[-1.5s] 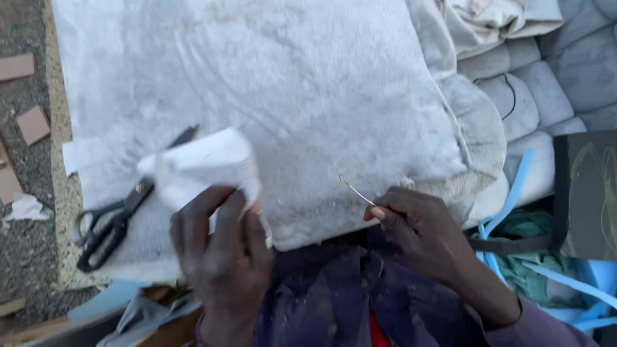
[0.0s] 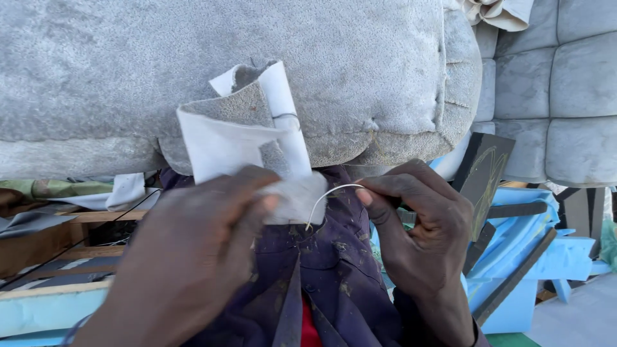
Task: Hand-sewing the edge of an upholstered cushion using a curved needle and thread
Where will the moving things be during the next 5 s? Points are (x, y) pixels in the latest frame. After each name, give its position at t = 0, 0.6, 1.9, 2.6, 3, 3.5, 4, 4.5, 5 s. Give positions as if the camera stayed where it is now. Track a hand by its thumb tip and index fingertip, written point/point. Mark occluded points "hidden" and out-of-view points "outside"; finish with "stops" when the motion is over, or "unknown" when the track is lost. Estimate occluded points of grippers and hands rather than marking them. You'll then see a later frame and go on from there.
white-grey fabric scrap: (253, 145) (219, 229) (322, 228) (322, 229) (319, 236) (339, 208) (354, 199) (356, 197) (349, 215)
curved needle: (328, 192) (336, 208) (322, 202) (331, 190) (335, 208) (344, 138) (357, 134) (352, 136) (352, 162)
yellowish sewing thread: hidden (300, 231) (335, 224) (322, 219) (379, 158) (358, 163) (355, 171) (364, 164) (373, 152)
left hand: (270, 203)/(280, 187) (154, 268)/(168, 237) (271, 194)/(277, 199) (302, 201)/(304, 208) (316, 211)/(307, 198) (322, 157)/(317, 154) (339, 147)/(331, 146) (348, 144)/(344, 155) (344, 168)/(345, 169)
right hand: (357, 186)/(357, 181) (369, 199)/(367, 199) (354, 203)/(350, 204) (361, 193)/(361, 198) (343, 199)/(342, 203) (405, 175)/(388, 169) (374, 184)/(372, 179) (370, 182)/(364, 184) (378, 172)/(375, 178)

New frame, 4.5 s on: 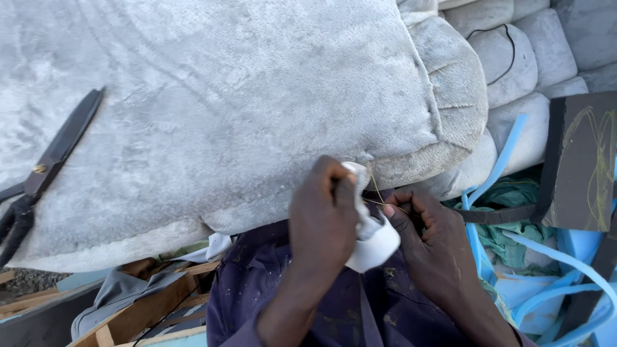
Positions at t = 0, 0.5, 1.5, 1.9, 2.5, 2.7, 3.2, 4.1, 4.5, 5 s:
white-grey fabric scrap: (370, 229) (358, 254) (320, 265) (265, 283) (229, 280) (240, 272) stops
curved needle: (355, 172) (360, 195) (357, 223) (362, 206) (321, 217) (341, 206) (349, 173) (357, 161) (349, 172) (388, 161)
yellowish sewing thread: (377, 193) (381, 180) (376, 203) (376, 197) (381, 181) (386, 179) (381, 188) (365, 198) (374, 194) hidden
left hand: (353, 179)/(351, 191) (352, 204)/(357, 203) (309, 228)/(312, 225) (283, 251)/(284, 261) (317, 226)/(334, 229) (330, 211)/(338, 211) (333, 187)/(332, 192) (344, 176)/(347, 172) (347, 185)/(344, 173) (350, 166)/(358, 163)
right hand: (386, 209)/(384, 211) (389, 199)/(391, 203) (376, 227)/(381, 205) (379, 208)/(392, 192) (392, 199)/(393, 202) (396, 195)/(392, 196) (390, 203)/(388, 211) (365, 209)/(365, 214) (387, 197)/(385, 180) (401, 160)/(394, 153)

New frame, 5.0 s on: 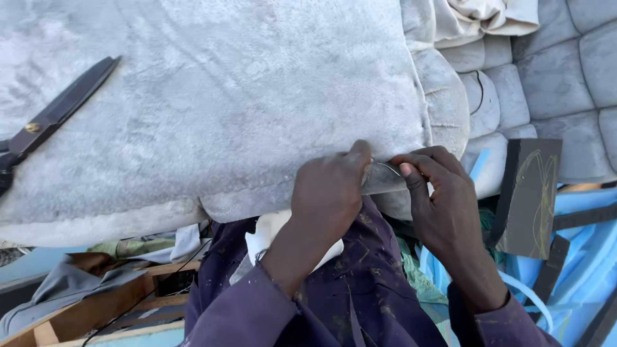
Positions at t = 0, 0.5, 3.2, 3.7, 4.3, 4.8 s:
curved needle: (388, 167) hidden hidden (355, 167) stops
yellowish sewing thread: hidden hidden (218, 262) (380, 190) (378, 192) (371, 186)
left hand: (350, 169)/(358, 168) (404, 174)/(404, 177) (37, 256)/(55, 203) (338, 182)/(339, 182) (337, 184)/(343, 187) (344, 178)/(348, 179)
right hand: (401, 167)/(393, 161) (411, 187)/(424, 215) (384, 198)/(369, 195) (383, 208)/(369, 213) (381, 209)/(367, 216) (375, 210)/(363, 217)

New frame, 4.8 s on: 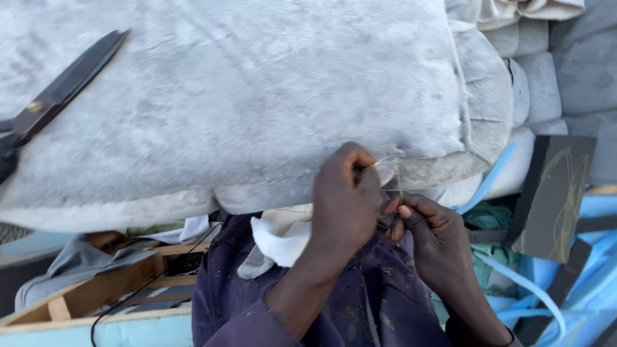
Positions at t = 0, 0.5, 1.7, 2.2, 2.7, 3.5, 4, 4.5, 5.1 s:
curved needle: (383, 159) (399, 157) hidden hidden (388, 168) (387, 165) (383, 160) hidden hidden
yellowish sewing thread: (399, 181) (396, 182) (388, 160) (335, 246) (390, 227) (405, 191) (372, 207) hidden hidden
left hand: (371, 171)/(376, 173) (386, 168)/(393, 166) (463, 195)/(483, 189) (246, 248)/(262, 245) (367, 180)/(365, 180) (373, 182)/(377, 186) (370, 161)/(373, 170) (413, 165)/(409, 167) (405, 159)/(411, 149)
right hand: (402, 206)/(387, 213) (423, 180)/(420, 152) (472, 215)/(483, 246) (428, 199)/(412, 203) (436, 194)/(419, 197) (418, 203)/(399, 206) (415, 196)/(434, 162) (456, 177)/(478, 145) (428, 159)/(434, 164)

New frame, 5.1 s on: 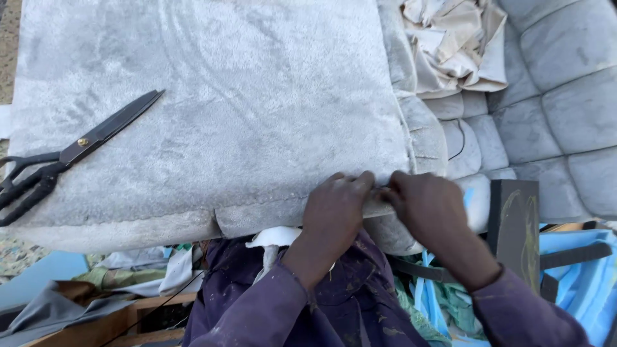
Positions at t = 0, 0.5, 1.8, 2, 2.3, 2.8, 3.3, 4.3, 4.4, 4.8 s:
curved needle: hidden (430, 213) (351, 191) (350, 190) (351, 190) (358, 191) (363, 189) (371, 186) (394, 189) (329, 221)
yellowish sewing thread: hidden hidden (372, 223) (372, 208) (371, 208) (364, 213) hidden hidden hidden (363, 197)
left hand: (365, 188)/(370, 181) (401, 214)/(422, 201) (338, 204)/(339, 202) (338, 205)/(336, 203) (340, 206)/(340, 203) (355, 196)/(357, 200) (369, 180)/(370, 189) (359, 193)/(356, 192) (374, 196)/(382, 185) (396, 235)/(410, 227)
right hand: (385, 190)/(391, 195) (430, 219)/(433, 244) (433, 205)/(411, 210) (415, 221)/(392, 228) (411, 222)/(389, 227) (410, 224)/(388, 228) (415, 213)/(395, 217) (377, 184)/(404, 193) (397, 195)/(423, 207) (412, 240)/(427, 266)

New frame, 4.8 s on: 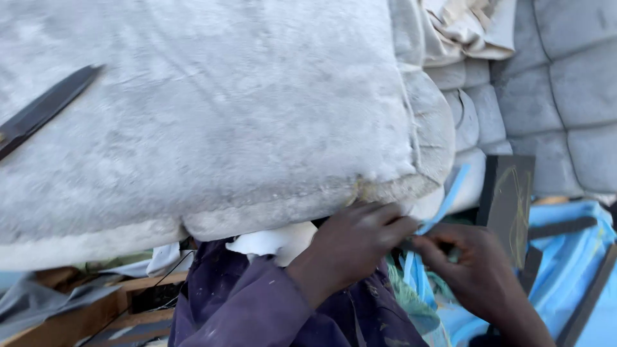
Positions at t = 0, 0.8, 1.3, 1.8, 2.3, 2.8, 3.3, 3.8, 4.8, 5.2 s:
curved needle: (320, 218) (159, 301) (152, 302) (354, 199) (357, 185) (364, 191) (361, 186) (404, 189) (381, 184) (372, 182)
yellowish sewing thread: (359, 189) (228, 319) (303, 294) (377, 233) (373, 230) (374, 221) (377, 231) (363, 241) (332, 263) (392, 217)
left hand: (396, 236)/(411, 226) (172, 319)/(196, 309) (184, 311)/(202, 296) (335, 207)/(338, 205) (344, 195)/(348, 194) (357, 197)/(364, 196) (352, 212)/(345, 180) (387, 188)/(391, 182) (223, 228)/(237, 214) (358, 195)/(355, 194)
right hand: (413, 239)/(428, 267) (366, 229)/(343, 202) (393, 208)/(373, 219) (437, 191)/(418, 210) (424, 205)/(403, 224) (420, 209)/(400, 227) (416, 218)/(398, 229) (377, 242)/(359, 248) (430, 211)/(407, 209) (403, 235)/(387, 238)

